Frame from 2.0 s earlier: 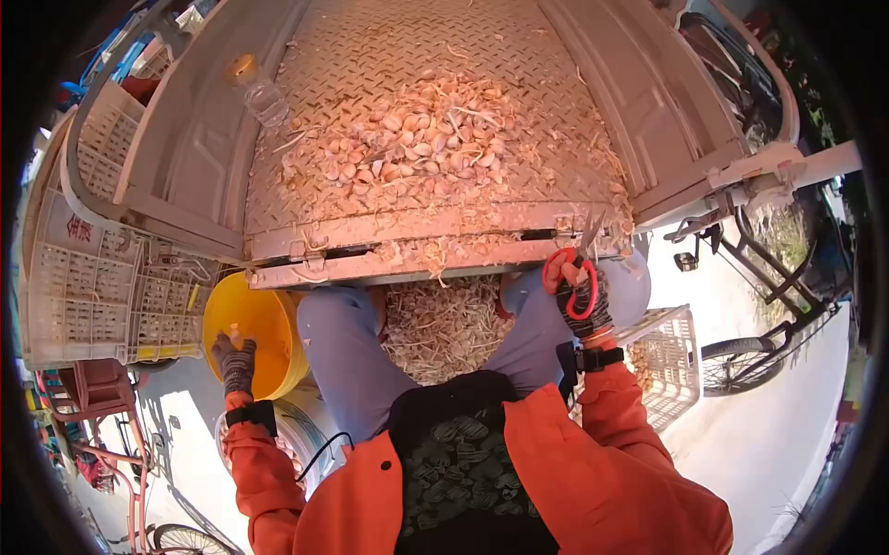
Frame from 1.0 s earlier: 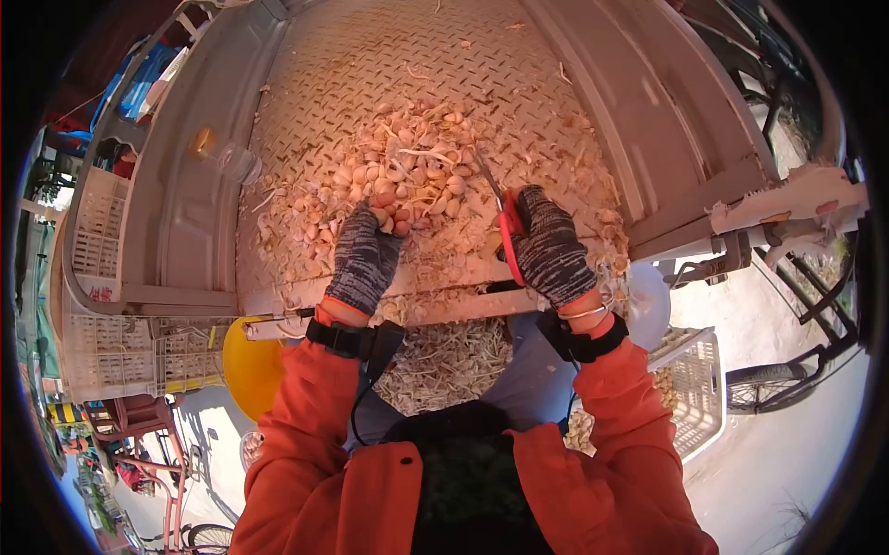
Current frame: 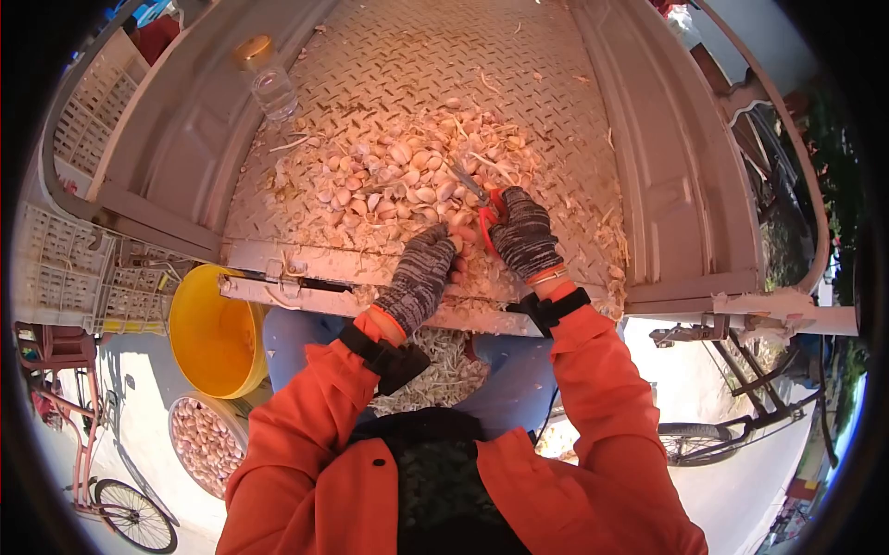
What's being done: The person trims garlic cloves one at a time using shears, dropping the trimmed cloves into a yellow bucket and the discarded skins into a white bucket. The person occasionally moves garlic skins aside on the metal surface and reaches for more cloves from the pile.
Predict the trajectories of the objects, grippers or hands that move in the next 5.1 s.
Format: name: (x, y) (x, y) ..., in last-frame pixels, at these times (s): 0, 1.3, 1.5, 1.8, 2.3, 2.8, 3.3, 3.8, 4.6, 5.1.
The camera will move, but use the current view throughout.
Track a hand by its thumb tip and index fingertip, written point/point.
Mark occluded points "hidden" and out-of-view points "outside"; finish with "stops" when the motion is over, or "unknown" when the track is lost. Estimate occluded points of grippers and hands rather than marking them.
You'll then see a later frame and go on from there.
red-handled shears: (485, 203) (457, 216) (446, 219) (478, 196) (526, 232) (523, 315) (540, 314) (529, 313) (532, 230) (544, 342)
garlic clove: hidden hidden hidden hidden hidden hidden hidden hidden (471, 272) (454, 328)
left hand: (458, 240)/(469, 238) (416, 245)/(419, 222) (428, 256)/(444, 236) (428, 253)/(437, 223) (447, 224)/(453, 221) (479, 304)/(487, 293) (502, 299)/(510, 285) (500, 291)/(504, 289) (465, 256)/(481, 253) (456, 293)/(478, 289)
right hand: (489, 211)/(498, 195) (463, 230)/(463, 207) (452, 230)/(454, 214) (481, 208)/(490, 187) (536, 242)/(545, 225) (525, 331)/(535, 314) (543, 331)/(558, 309) (531, 326)/(539, 312) (503, 250)/(502, 231) (505, 353)/(527, 332)

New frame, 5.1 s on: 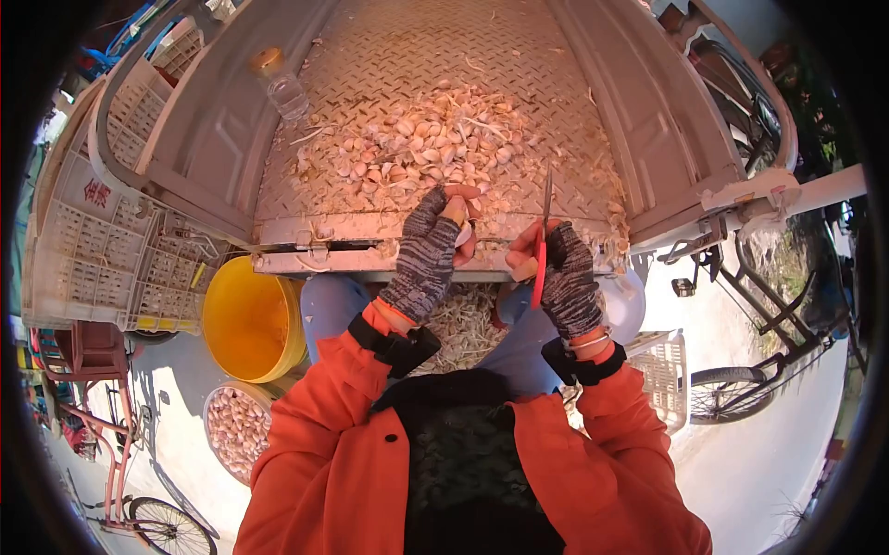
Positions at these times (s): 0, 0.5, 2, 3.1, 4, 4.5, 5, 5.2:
red-handled shears: (543, 239) (471, 261) (500, 302) (523, 210) (523, 191) (484, 186) (503, 130) (508, 146)
left hand: (459, 199)/(478, 199) (469, 243)/(467, 242) (445, 207)/(460, 229) (397, 189)/(404, 173) (488, 214)/(477, 203) (491, 215)/(488, 204) (438, 166)/(454, 163) (439, 164)/(453, 158)
right hand: (510, 251)/(527, 234) (471, 272)/(481, 236) (490, 315)/(502, 303) (524, 218)/(531, 206) (513, 192)/(504, 191) (485, 203)/(494, 192) (495, 145)/(503, 136) (503, 156)/(510, 150)

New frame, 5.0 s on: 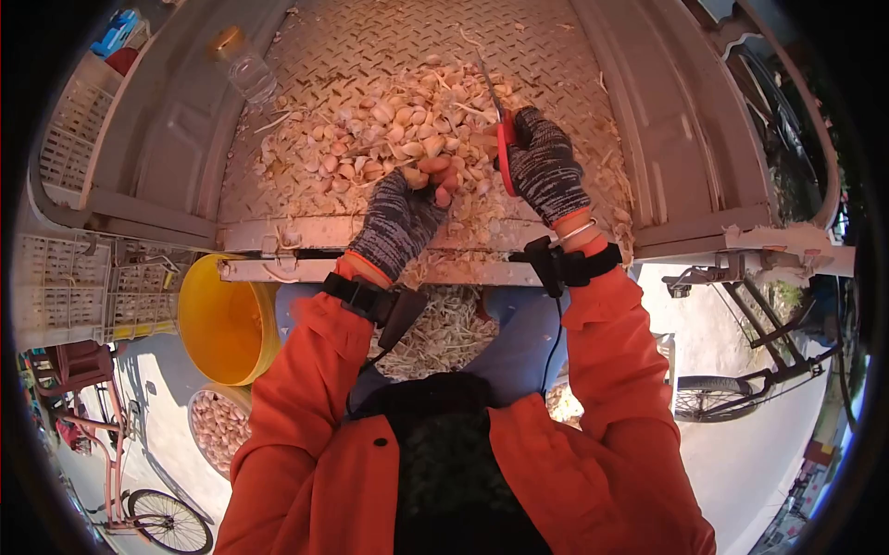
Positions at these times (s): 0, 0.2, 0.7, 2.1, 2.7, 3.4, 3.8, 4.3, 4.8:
red-handled shears: (503, 126) (507, 141) (488, 148) (501, 169) (496, 212) (510, 306) (486, 163) (470, 162) (526, 151)
left hand: (420, 167)/(440, 164) (421, 164)/(439, 155) (448, 179)/(444, 168) (480, 199)/(481, 175) (457, 190)/(458, 172) (455, 293)/(463, 292) (418, 191)/(427, 193) (450, 186)/(447, 175) (479, 188)/(481, 162)
right hand: (491, 145)/(502, 132) (500, 153)/(509, 145) (488, 159)/(498, 144) (507, 181)/(514, 164) (510, 216)/(512, 210) (510, 327)/(522, 305) (490, 176)/(501, 161) (473, 178)/(483, 157) (516, 172)/(524, 151)

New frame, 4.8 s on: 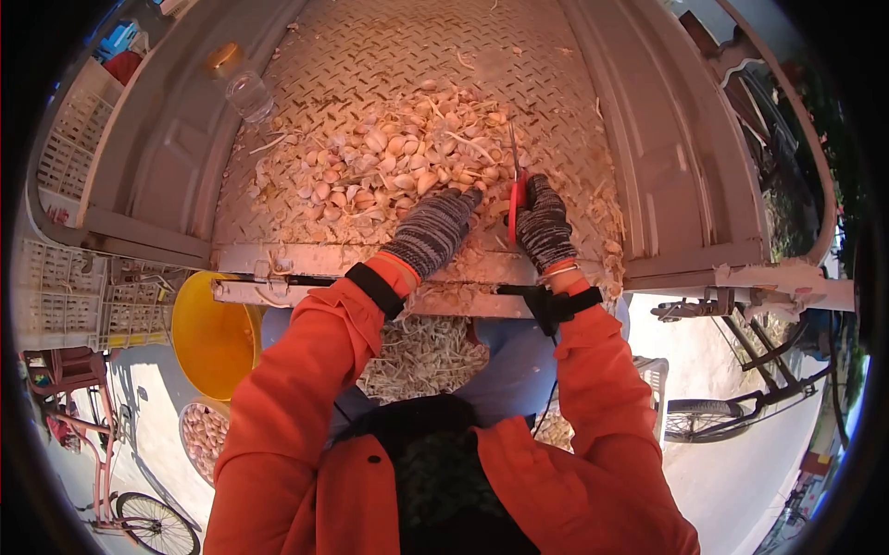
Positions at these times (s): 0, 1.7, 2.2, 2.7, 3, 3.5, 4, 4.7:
red-handled shears: (518, 182) (474, 176) (439, 207) (439, 385) (467, 381) (482, 356) (523, 302) (449, 179)
garlic clove: hidden hidden hidden hidden hidden (445, 341) (438, 304) hidden
left hand: (469, 221)/(472, 194) (207, 325)/(209, 320) (239, 343)/(235, 319) (432, 412)/(428, 377) (414, 380)/(415, 366) (429, 350)/(434, 329) (428, 307)/(437, 295) (385, 212)/(393, 204)
right hand: (507, 204)/(516, 181) (475, 197)/(492, 179) (438, 241)/(457, 209) (437, 408)/(448, 369) (475, 396)/(488, 357) (480, 375)/(492, 355) (504, 313)/(503, 313) (451, 195)/(463, 183)

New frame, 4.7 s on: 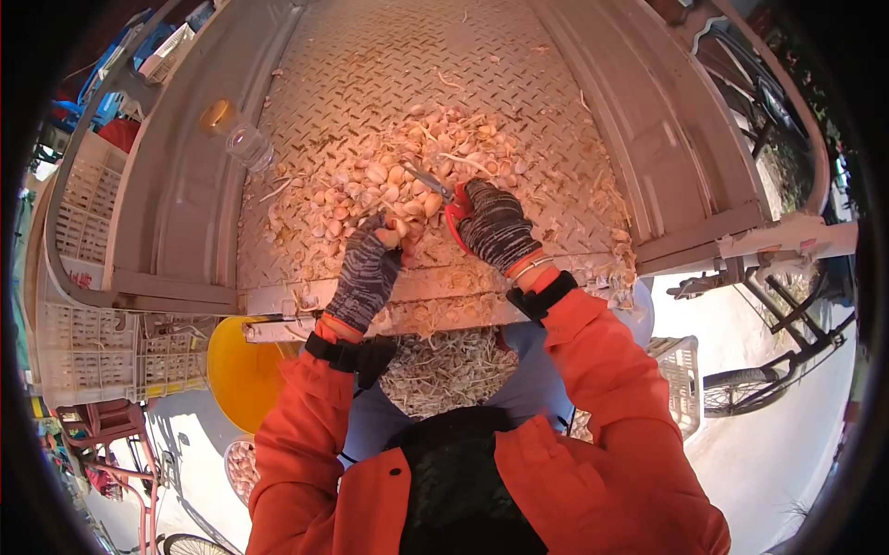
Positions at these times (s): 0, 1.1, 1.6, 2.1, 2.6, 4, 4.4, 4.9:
red-handled shears: (450, 198) (520, 292) (537, 329) (533, 262) (479, 174) (542, 324) (557, 298) (395, 234)
left hand: (394, 240)/(401, 231) (462, 314)/(464, 299) (495, 324)/(490, 297) (461, 264)/(464, 257) (448, 220)/(457, 222) (496, 321)/(485, 289) (317, 339)/(321, 329) (252, 364)/(238, 348)
right hand: (454, 213)/(464, 200) (524, 324)/(537, 294) (543, 351)/(554, 329) (527, 282)/(521, 277) (483, 186)/(494, 178) (547, 340)/(556, 319) (539, 307)/(545, 301) (408, 249)/(406, 226)

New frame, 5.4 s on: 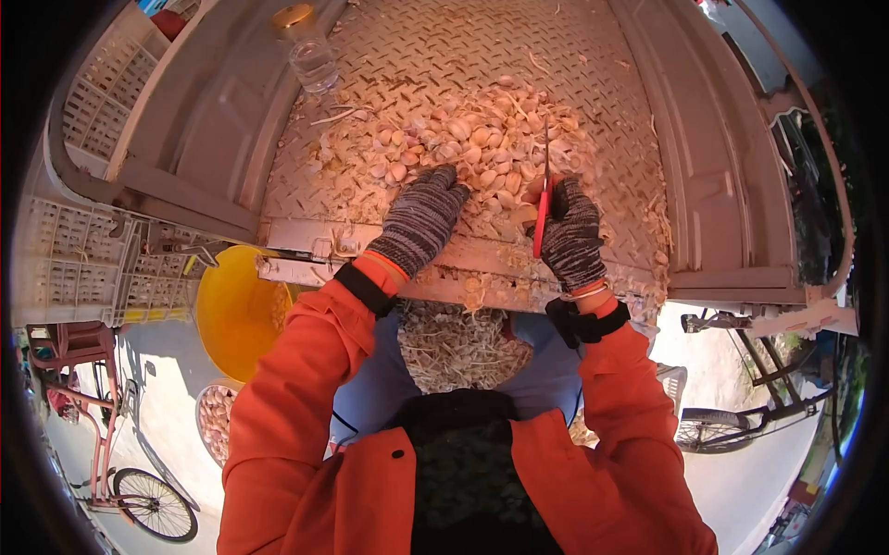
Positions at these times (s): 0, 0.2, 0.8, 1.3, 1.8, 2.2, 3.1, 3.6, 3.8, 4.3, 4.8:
red-handled shears: (546, 190) (595, 212) (585, 261) (497, 334) (538, 337) (537, 338) (552, 109) (603, 129) (613, 130) (638, 177) (627, 340)
pile of garlic cloves and skins: (469, 144) (469, 144) (469, 144) (469, 144) (469, 144) (469, 144) (490, 163) (506, 176) (515, 173) (513, 173) (506, 177)
garlic clove: hidden hidden hidden (475, 289) (499, 321) (500, 293) hidden hidden hidden hidden hidden
left hand: (447, 212)/(458, 183) (455, 207)/(465, 174) (448, 216)/(440, 192) (481, 289)/(487, 289) (497, 332)/(500, 303) (497, 307)/(501, 286) (435, 132)/(441, 108) (405, 111)/(411, 82) (344, 100)/(345, 83) (433, 121)/(441, 114) (398, 188)/(387, 173)
right hand: (526, 203)/(535, 193) (575, 213)/(579, 205) (573, 271)/(576, 258) (516, 337)/(530, 317) (535, 359)/(554, 337) (536, 343)/(534, 339) (558, 117)/(557, 101) (602, 136)/(600, 123) (613, 126)/(608, 121) (640, 163)/(627, 164) (603, 349)/(615, 332)

